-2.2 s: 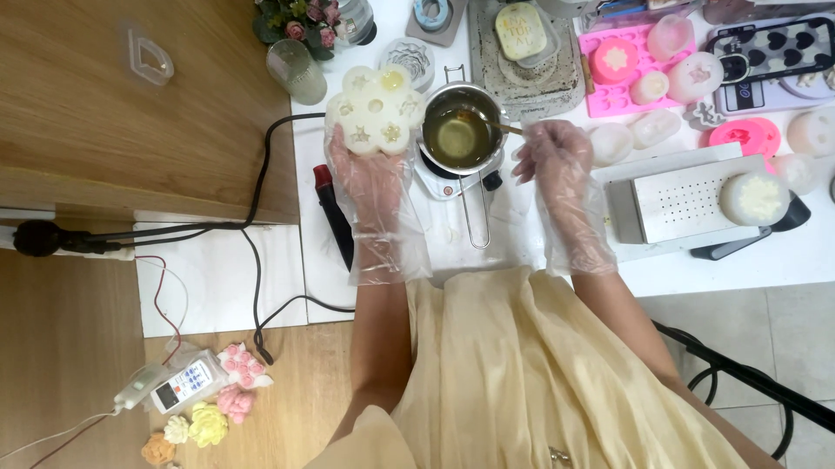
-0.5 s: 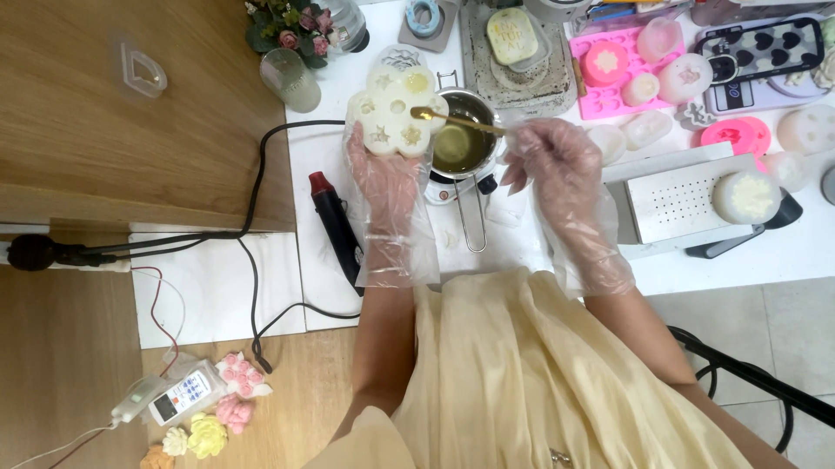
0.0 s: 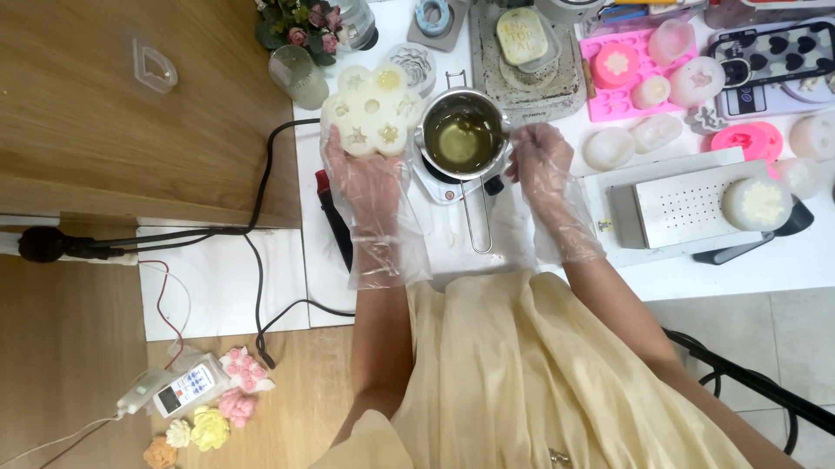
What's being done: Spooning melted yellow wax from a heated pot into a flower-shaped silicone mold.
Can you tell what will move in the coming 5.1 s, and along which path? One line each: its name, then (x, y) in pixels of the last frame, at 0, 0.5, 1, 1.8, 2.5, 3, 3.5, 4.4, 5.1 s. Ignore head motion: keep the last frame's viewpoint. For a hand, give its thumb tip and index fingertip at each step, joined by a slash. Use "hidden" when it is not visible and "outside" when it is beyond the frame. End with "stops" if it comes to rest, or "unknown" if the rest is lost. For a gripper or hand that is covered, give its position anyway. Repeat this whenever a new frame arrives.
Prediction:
white flower-shaped silicone mold: (372, 109) (373, 111) (394, 111) (371, 111) (367, 117) (396, 103) (404, 110) (374, 110) (390, 91)
long gold spoon: (496, 134) (471, 153) (462, 126) (502, 132) (476, 153) (479, 125) (459, 132) (467, 162) (481, 113)
left hand: (330, 131)/(349, 101) (331, 135)/(352, 107) (352, 131)/(374, 102) (329, 132)/(347, 102) (326, 142)/(345, 109) (354, 122)/(374, 94) (360, 125)/(385, 99) (333, 133)/(348, 102) (350, 109)/(371, 83)
right hand: (521, 132)/(514, 136) (513, 142)/(510, 154) (520, 112)/(516, 132) (532, 131)/(525, 133) (519, 149)/(514, 158) (540, 118)/(534, 135) (520, 152)/(513, 147) (494, 148)/(494, 160) (543, 96)/(540, 114)

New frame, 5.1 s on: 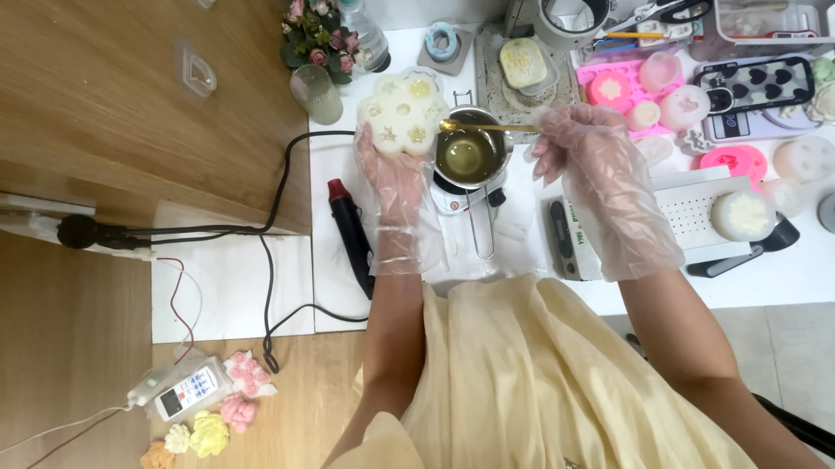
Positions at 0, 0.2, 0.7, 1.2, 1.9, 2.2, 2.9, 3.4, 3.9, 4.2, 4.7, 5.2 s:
white flower-shaped silicone mold: (403, 112) (420, 114) (406, 116) (383, 123) (391, 122) (412, 127) (416, 127) (387, 129) (388, 130) (408, 127) (424, 123) (406, 125)
long gold spoon: (491, 128) (469, 133) (504, 121) (480, 163) (494, 147) (480, 144) (517, 126) (478, 161) (487, 158) (502, 128) (471, 137) (510, 124)
left hand: (366, 127)/(385, 105) (381, 127)/(401, 107) (367, 131)/(387, 109) (345, 140)/(363, 116) (353, 138)/(371, 115) (373, 140)/(392, 120) (377, 140)/(399, 118) (350, 145)/(366, 121) (352, 145)/(369, 122) (371, 140)/(391, 120) (384, 135)/(407, 115) (369, 140)/(387, 119)
right hand: (547, 113)/(544, 129) (520, 127)/(513, 137) (560, 136)/(548, 139) (500, 157)/(496, 164) (543, 140)/(538, 150) (534, 132)/(531, 145) (569, 143)/(555, 149) (502, 155)/(496, 161) (530, 151)/(524, 161) (557, 117)/(552, 136) (523, 139)/(516, 142) (560, 133)/(551, 140)

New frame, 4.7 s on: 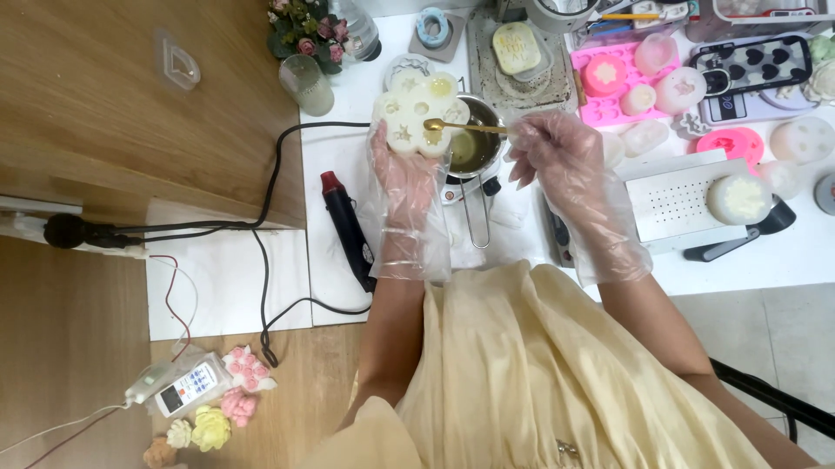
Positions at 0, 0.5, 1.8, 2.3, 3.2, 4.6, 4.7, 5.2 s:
white flower-shaped silicone mold: (421, 111) (403, 114) (398, 122) (405, 122) (380, 129) (398, 118) (392, 123) (401, 133)
long gold spoon: (470, 126) (510, 111) (475, 129) (466, 130) (462, 167) (495, 114) (500, 125) (476, 161)
left hand: (380, 124)/(404, 103) (365, 130)/(383, 108) (361, 137)/(380, 115) (366, 139)/(386, 116) (343, 145)/(359, 120) (359, 134)/(382, 111) (353, 138)/(375, 115) (364, 150)/(384, 125)
right hand: (523, 128)/(516, 131) (562, 120)/(553, 128) (529, 116)/(524, 130) (519, 147)/(512, 143) (497, 157)/(496, 170) (549, 129)/(538, 138) (548, 130)/(538, 140) (502, 150)/(501, 167)

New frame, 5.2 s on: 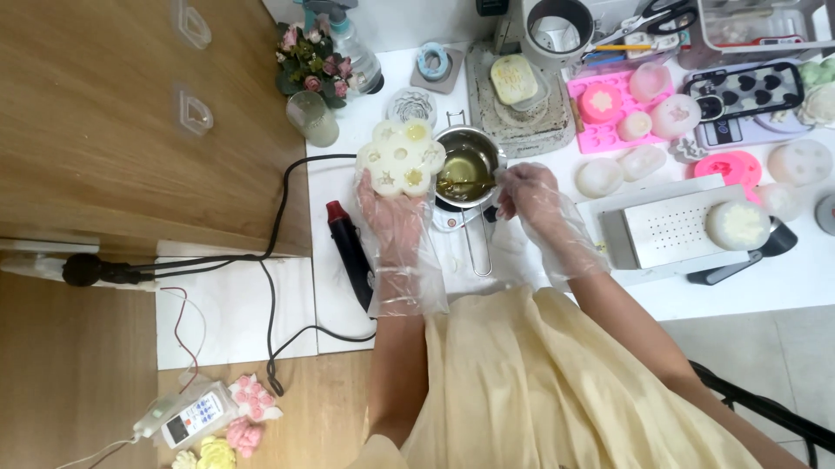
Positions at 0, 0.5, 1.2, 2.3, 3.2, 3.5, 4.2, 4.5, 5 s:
white flower-shaped silicone mold: (401, 156) (417, 145) (464, 153) (421, 144) (421, 119) (435, 124) (426, 122) (390, 125) (385, 133)
long gold spoon: (474, 182) (517, 165) (540, 174) (526, 164) (520, 170) (514, 140) (502, 134) (489, 159) (465, 189)
left hand: (365, 172)/(384, 149) (381, 162)/(399, 134) (428, 177)/(443, 143) (399, 174)/(401, 145) (382, 128)/(403, 110) (393, 130)/(417, 114) (381, 132)/(408, 112) (347, 142)/(369, 117) (342, 149)/(366, 124)
right hand: (499, 172)/(498, 188) (568, 157)/(556, 164) (602, 166)/(588, 168) (562, 155)/(552, 160) (574, 167)/(564, 172) (579, 135)/(569, 150) (563, 152)/(552, 149) (525, 163)/(517, 163) (496, 179)/(492, 188)

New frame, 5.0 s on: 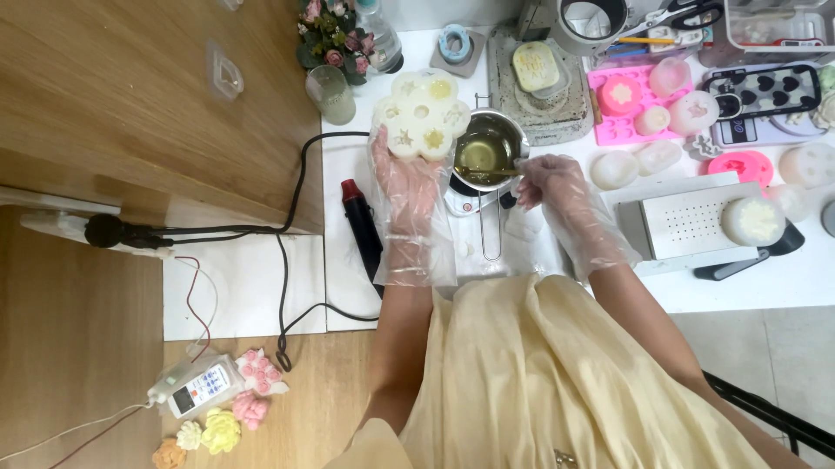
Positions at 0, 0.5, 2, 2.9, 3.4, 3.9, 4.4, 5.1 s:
white flower-shaped silicone mold: (421, 115) (426, 112) (397, 122) (426, 116) (429, 116) (413, 121) (416, 124) (429, 113)
long gold spoon: (493, 172) (527, 145) (496, 157) (493, 125) (486, 130) (519, 140) (490, 163) (481, 131)
left hand: (381, 129)/(401, 106) (387, 127)/(406, 105) (359, 139)/(382, 116) (386, 129)/(407, 109) (389, 130)/(411, 110) (373, 137)/(394, 115) (377, 138)/(398, 117) (388, 126)/(409, 105)
right hand: (525, 163)/(520, 172) (585, 142)/(573, 150) (526, 154)/(518, 158) (549, 119)/(543, 134) (547, 143)/(540, 143) (546, 135)/(539, 142) (533, 156)/(524, 162) (537, 128)/(528, 139)

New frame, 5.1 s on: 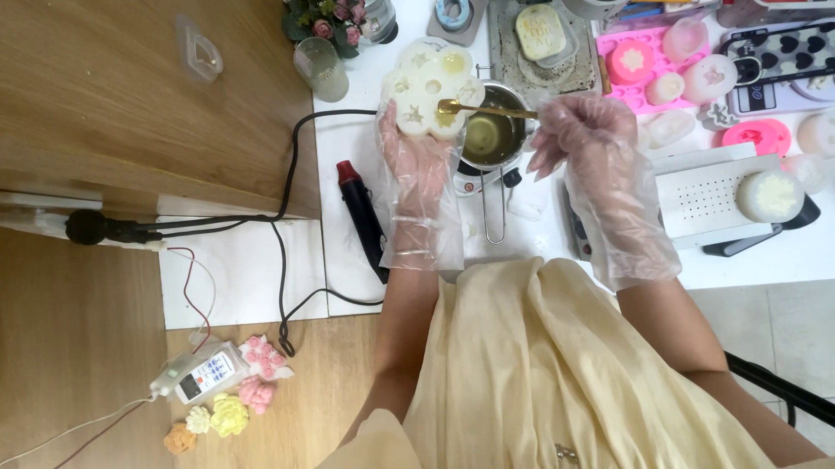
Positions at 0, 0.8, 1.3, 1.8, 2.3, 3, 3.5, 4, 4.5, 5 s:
white flower-shaped silicone mold: (432, 90) (404, 96) (402, 105) (414, 101) (441, 93) (420, 96) (409, 99) (425, 90) (422, 93) (404, 94)
long gold spoon: (489, 111) (523, 122) (491, 144) (514, 106) (492, 111) (520, 119) (498, 140) (500, 104) (521, 96) (506, 131)
left hand: (388, 105)/(410, 81) (364, 116)/(386, 90) (360, 122)/(382, 98) (374, 116)/(393, 92) (399, 108)/(422, 84) (377, 112)/(399, 91) (369, 117)/(390, 93) (383, 105)/(402, 82) (380, 109)/(401, 86) (363, 113)/(385, 86)
right hand: (550, 107)/(540, 119) (553, 118)/(546, 124) (530, 132)/(524, 144) (579, 102)/(568, 109) (551, 122)/(544, 123) (547, 117)/(543, 119) (543, 130)/(534, 141) (565, 94)/(557, 109) (584, 112)/(570, 116) (541, 122)/(534, 128)

